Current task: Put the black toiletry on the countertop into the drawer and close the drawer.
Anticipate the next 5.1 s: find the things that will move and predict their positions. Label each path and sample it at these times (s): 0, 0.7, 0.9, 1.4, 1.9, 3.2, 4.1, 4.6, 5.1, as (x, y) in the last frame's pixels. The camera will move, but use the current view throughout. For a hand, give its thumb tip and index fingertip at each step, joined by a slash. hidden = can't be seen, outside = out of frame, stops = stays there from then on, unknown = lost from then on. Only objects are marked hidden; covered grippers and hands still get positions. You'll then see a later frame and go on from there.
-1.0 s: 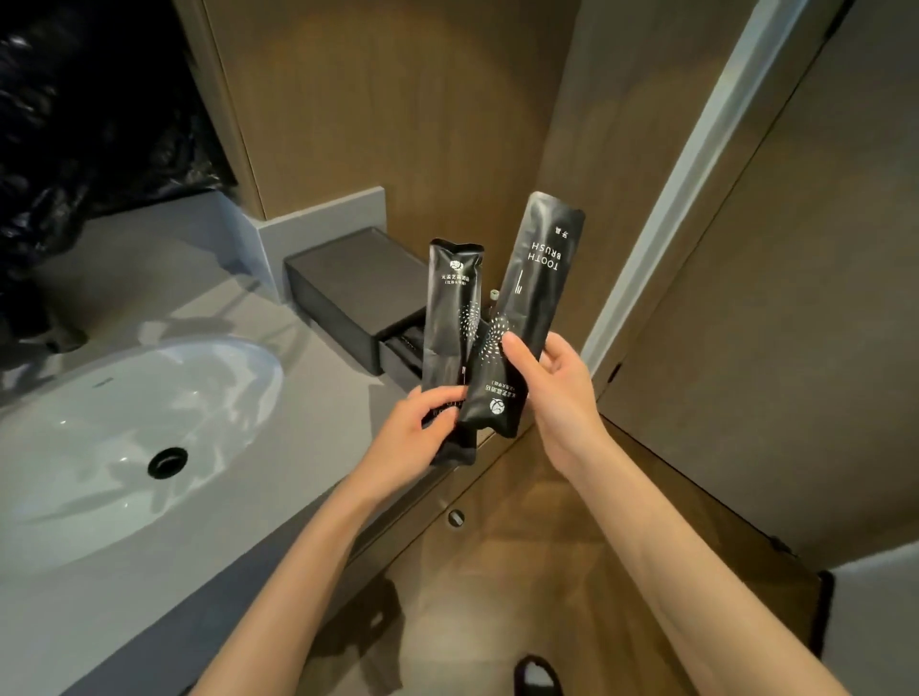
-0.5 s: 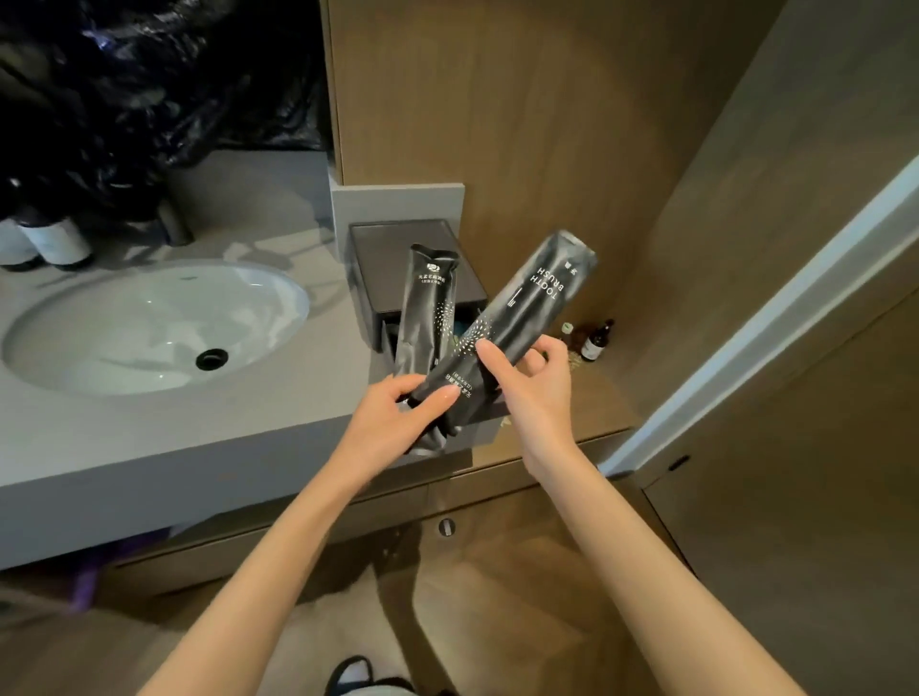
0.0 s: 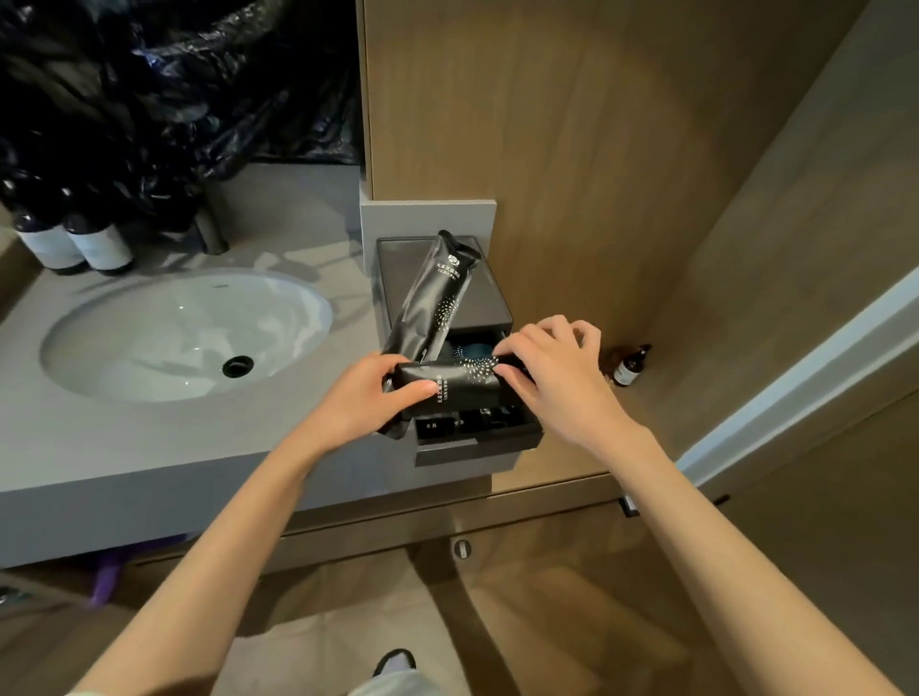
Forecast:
black toothbrush packet: (491, 382) (522, 404) (498, 389) (474, 383) (472, 380) hidden hidden hidden hidden
black toothbrush packet: (428, 321) (385, 325) (379, 314) (375, 312) (389, 323) (466, 369) (471, 364) (486, 385) (470, 393)
left hand: (434, 382)/(420, 392) (403, 371)/(411, 370) (399, 362)/(409, 357) (396, 363)/(408, 356) (408, 370)/(418, 362) (447, 419)/(433, 380) (430, 337)/(399, 310) (468, 394)/(475, 388) (457, 399)/(453, 397)
right hand: (500, 362)/(497, 352) (529, 388)/(525, 391) (506, 371)/(506, 382) (500, 364)/(489, 353) (452, 398)/(457, 358) (495, 316)/(514, 274) (509, 397)/(507, 379) (519, 343)/(516, 331) (526, 377)/(519, 366)

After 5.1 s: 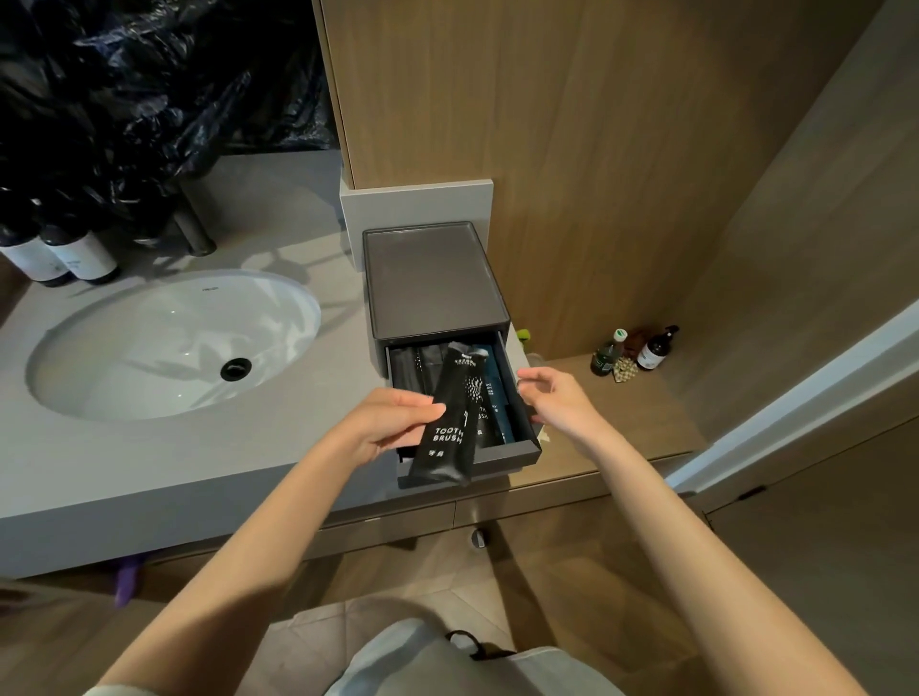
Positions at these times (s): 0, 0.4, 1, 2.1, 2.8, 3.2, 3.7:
black toothbrush packet: (454, 410) (483, 393) (492, 391) (485, 380) (485, 380) (485, 380) hidden
dark gray amenity box drawer: (458, 403) (458, 403) (458, 403) (455, 404) (453, 388) (446, 368) (442, 352)
left hand: (443, 415)/(440, 410) (469, 380)/(458, 374) (490, 394)/(474, 351) (450, 440)/(442, 405) (430, 438)/(431, 410) (410, 412)/(411, 361) (390, 351)/(395, 312)
right hand: (522, 385)/(516, 371) (525, 382)/(516, 373) (513, 390)/(498, 363) (490, 426)/(478, 392) (495, 427)/(479, 412) (489, 395)/(471, 350) (495, 339)/(482, 310)

